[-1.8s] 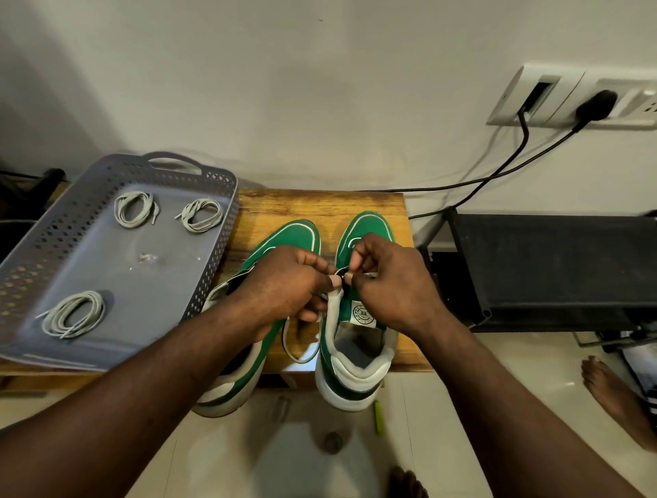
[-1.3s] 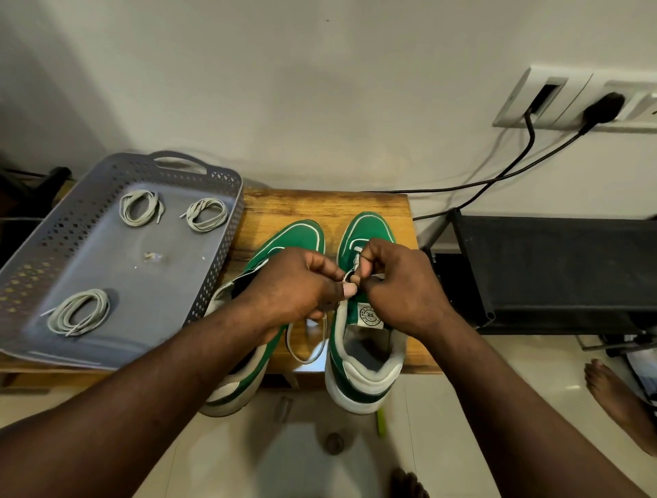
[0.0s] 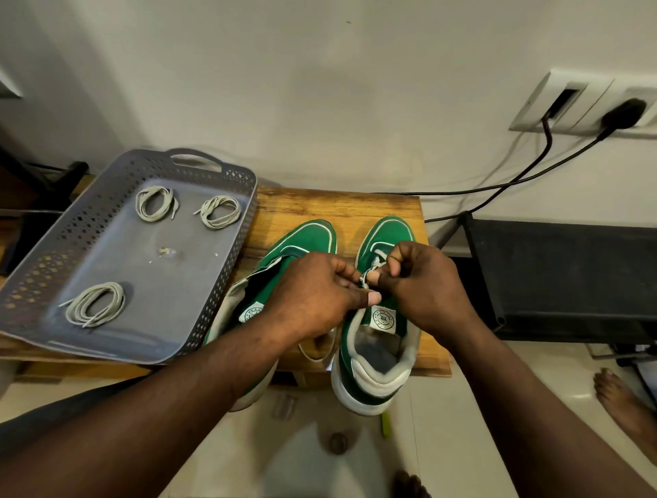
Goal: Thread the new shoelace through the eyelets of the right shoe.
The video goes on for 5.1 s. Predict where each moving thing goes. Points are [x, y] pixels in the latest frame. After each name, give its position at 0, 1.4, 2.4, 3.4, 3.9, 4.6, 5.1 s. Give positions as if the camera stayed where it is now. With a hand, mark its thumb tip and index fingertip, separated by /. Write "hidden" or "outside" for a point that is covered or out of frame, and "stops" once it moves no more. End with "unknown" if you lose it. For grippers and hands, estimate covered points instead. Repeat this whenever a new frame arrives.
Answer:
white shoelace: [371, 272] [358, 267] [368, 275] [368, 270] [365, 274] [372, 268] [374, 260]
left hand: [380, 297]/[367, 288] [310, 238]/[310, 246] [337, 284]/[322, 294] [324, 250]/[320, 266] [357, 271]/[362, 265] [349, 268]/[353, 271] [369, 267]/[367, 269]
right hand: [377, 279]/[392, 280] [377, 291]/[370, 267] [395, 277]/[395, 236] [390, 273]/[402, 262] [367, 285]/[366, 265] [378, 282]/[381, 269] [384, 270]/[378, 282]

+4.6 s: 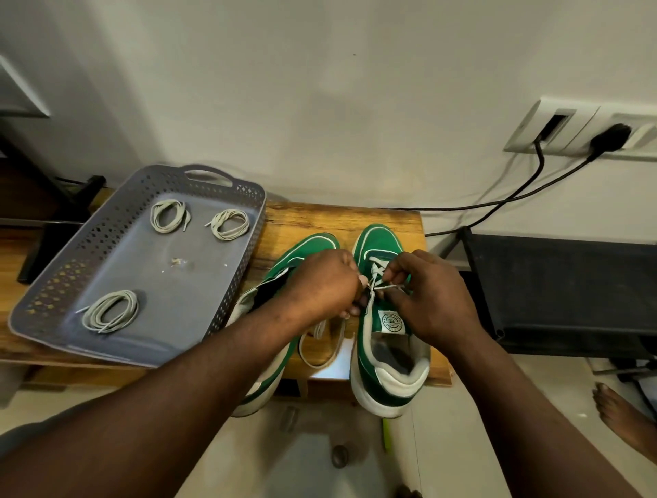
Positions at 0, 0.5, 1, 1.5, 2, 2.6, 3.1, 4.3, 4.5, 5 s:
white shoelace: [376, 279] [377, 272] [380, 273] [389, 276] [383, 279] [392, 269] [385, 273] [382, 276] [384, 275] [377, 273]
left hand: [353, 279]/[357, 282] [373, 278]/[371, 280] [365, 268]/[366, 291] [369, 281]/[373, 269] [368, 268]/[366, 274] [377, 268]/[374, 274] [377, 267]/[372, 273] [381, 282]/[375, 277] [368, 284]/[372, 260] [364, 247]/[372, 248]
right hand: [381, 292]/[384, 280] [387, 281]/[381, 293] [384, 284]/[383, 292] [400, 287]/[401, 275] [403, 289]/[402, 275] [406, 278]/[407, 272] [394, 281]/[394, 272] [395, 281]/[398, 268] [396, 282]/[401, 267] [393, 281]/[394, 267]

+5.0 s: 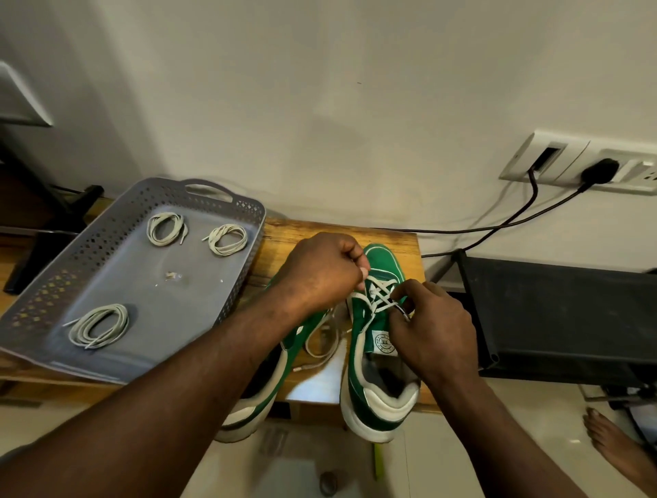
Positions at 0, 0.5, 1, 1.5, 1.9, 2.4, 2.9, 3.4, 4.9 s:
white shoelace: [376, 296] [385, 286] [395, 287] [391, 293] [383, 281] [389, 298] [401, 294] [397, 293] [381, 283]
left hand: [363, 269]/[371, 271] [375, 220]/[387, 203] [359, 218]/[375, 208] [381, 250]/[411, 241] [379, 216]/[391, 224] [391, 282]/[385, 290] [409, 305]/[402, 311] [405, 300]/[397, 298] [382, 294]/[386, 298]
right hand: [391, 304]/[392, 289] [415, 260]/[410, 268] [428, 268]/[425, 269] [408, 270]/[403, 274] [389, 288]/[379, 289] [403, 318]/[410, 317] [421, 318]/[414, 320] [420, 318]/[416, 316] [395, 300]/[393, 299]

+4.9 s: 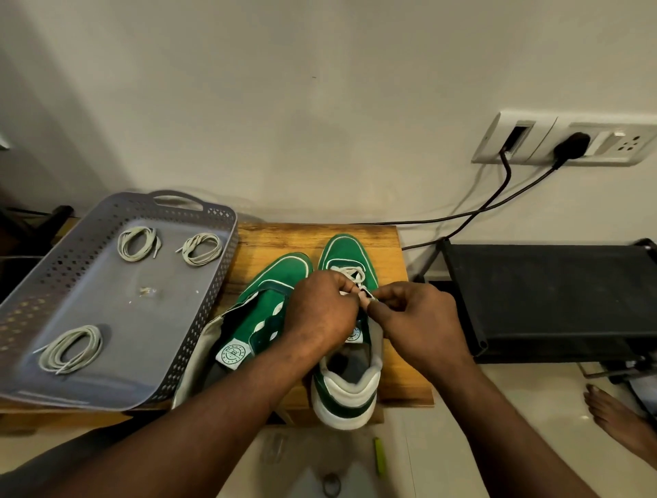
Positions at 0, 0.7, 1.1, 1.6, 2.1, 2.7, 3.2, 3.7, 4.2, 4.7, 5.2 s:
white shoelace: [355, 280] [353, 282] [353, 283] [357, 288] [364, 295] [356, 292] [357, 294] [357, 294] [351, 289] stops
left hand: [357, 291]/[361, 295] [356, 305]/[358, 303] [345, 300]/[345, 311] [357, 299]/[354, 303] [355, 299]/[350, 305] [359, 308]/[337, 295] [333, 309]/[342, 300] [337, 307]/[348, 288] [359, 297]/[325, 300] [338, 285]/[318, 297] [332, 269]/[343, 272]
right hand: [369, 296]/[368, 296] [374, 291]/[370, 293] [363, 288]/[363, 303] [383, 278]/[380, 286] [469, 263]/[466, 266] [374, 292]/[377, 294] [412, 310]/[420, 306] [402, 312]/[408, 315] [368, 288]/[377, 310] [378, 284]/[385, 303] [397, 265]/[386, 262]

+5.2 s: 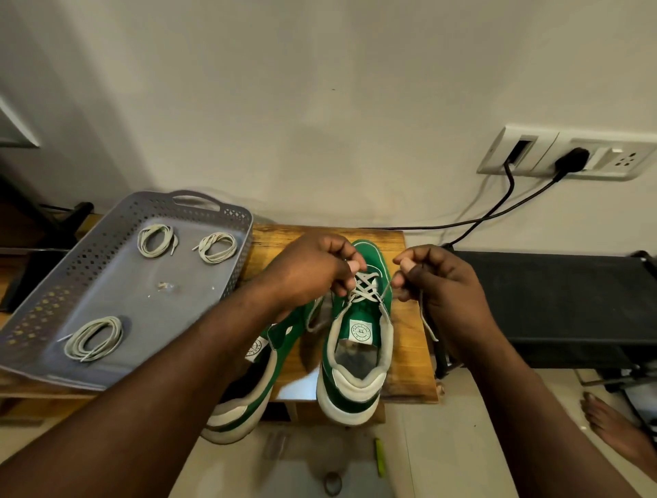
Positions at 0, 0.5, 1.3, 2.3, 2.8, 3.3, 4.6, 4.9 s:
white shoelace: [365, 289] [361, 287] [373, 294] [363, 288] [365, 288] [366, 289] [350, 290] [350, 289]
left hand: [347, 268]/[358, 272] [349, 225]/[373, 226] [399, 263]/[386, 274] [356, 253]/[358, 251] [356, 262]/[365, 253] [361, 272]/[362, 264] [336, 305]/[332, 306] [340, 310]/[333, 309]
right hand: [408, 266]/[398, 263] [431, 246]/[415, 236] [395, 276]/[392, 271] [412, 253]/[404, 261] [402, 266]/[395, 263] [380, 282]/[371, 284] [348, 307]/[348, 310] [345, 303]/[352, 312]

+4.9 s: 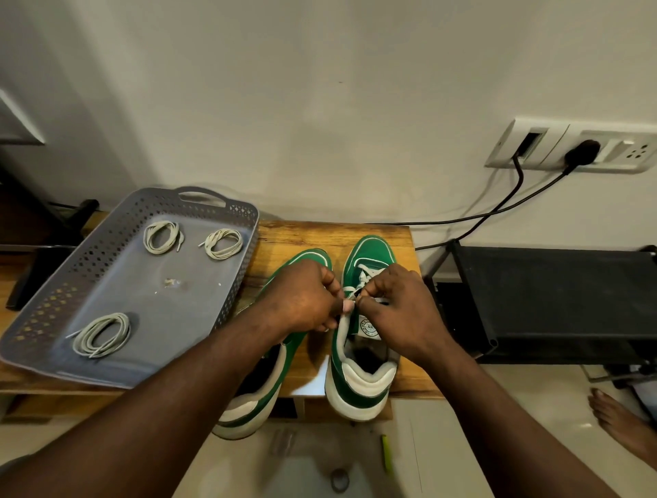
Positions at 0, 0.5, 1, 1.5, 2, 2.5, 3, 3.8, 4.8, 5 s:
left hand: [349, 305]/[342, 304] [349, 317]/[341, 305] [356, 318]/[349, 310] [357, 288]/[353, 297] [298, 240]/[293, 245] [355, 286]/[354, 291] [292, 275]/[288, 268] [312, 238]/[305, 246] [335, 287]/[334, 296] [349, 285]/[346, 294]
right hand: [354, 298]/[361, 307] [356, 301]/[354, 303] [358, 298]/[359, 303] [362, 303]/[366, 302] [363, 323]/[367, 291] [361, 323]/[368, 291] [359, 321]/[364, 286] [359, 323]/[362, 288] [363, 318]/[372, 279] [365, 310]/[370, 277]

